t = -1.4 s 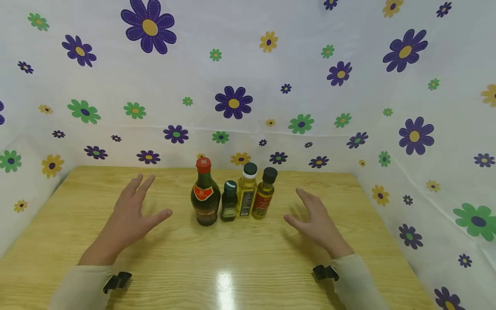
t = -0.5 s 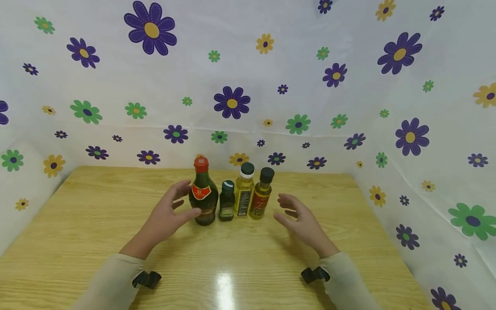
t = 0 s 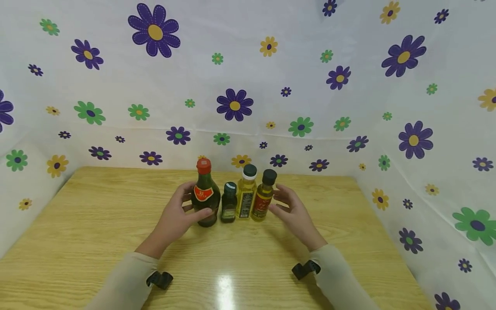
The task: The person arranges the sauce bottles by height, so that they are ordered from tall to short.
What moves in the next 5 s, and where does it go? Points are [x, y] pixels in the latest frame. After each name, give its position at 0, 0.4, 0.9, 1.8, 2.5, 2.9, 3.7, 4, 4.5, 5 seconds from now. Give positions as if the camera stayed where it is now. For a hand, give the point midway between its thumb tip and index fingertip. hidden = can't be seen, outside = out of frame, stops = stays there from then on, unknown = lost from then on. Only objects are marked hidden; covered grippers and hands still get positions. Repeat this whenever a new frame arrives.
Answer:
large dark green bottle with red cap: [205, 195] [205, 194] [199, 193] [199, 175] stops
left hand: [207, 194] [209, 194] [203, 192] [203, 175] [203, 175] [204, 176] [192, 173] [205, 187] [226, 188] [234, 187]
right hand: [273, 193] [265, 189] [264, 190] [265, 189] [264, 189] [265, 189] [264, 190] [264, 190] [266, 191] [266, 164]

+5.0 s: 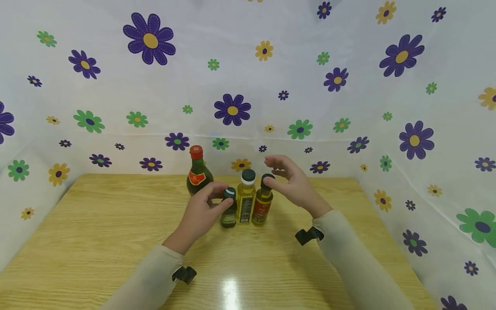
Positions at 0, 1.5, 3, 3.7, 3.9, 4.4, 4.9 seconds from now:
yellow oil bottle with white-rimmed cap: [246, 198] [243, 185] [227, 176] stops
right hand: [265, 168] [242, 167] [226, 164] [243, 158] [262, 157] [268, 190] [264, 195]

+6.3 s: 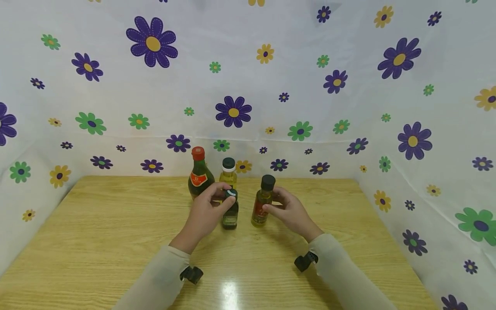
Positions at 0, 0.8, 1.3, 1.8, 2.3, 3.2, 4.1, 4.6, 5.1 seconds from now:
amber oil bottle with red label and black cap: [263, 201] [262, 197] [252, 188] [249, 188] stops
right hand: [264, 196] [263, 190] [253, 183] [249, 183] [248, 184] [249, 184] [258, 186] [258, 192] [252, 200]

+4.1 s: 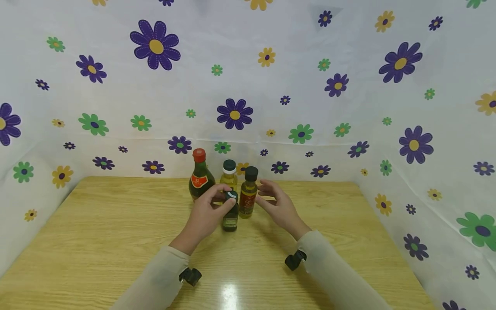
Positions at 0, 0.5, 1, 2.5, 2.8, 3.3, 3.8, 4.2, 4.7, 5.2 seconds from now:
small dark green bottle: [231, 211] [231, 211] [231, 212] [231, 211] [231, 211] [230, 211] [230, 214] [246, 214] [275, 198] [269, 198]
left hand: [235, 194] [235, 194] [235, 194] [204, 173] stops
right hand: [259, 188] [259, 194] [253, 202] [236, 208] [235, 208] [234, 208] [233, 212] [248, 211] [278, 197] [271, 195]

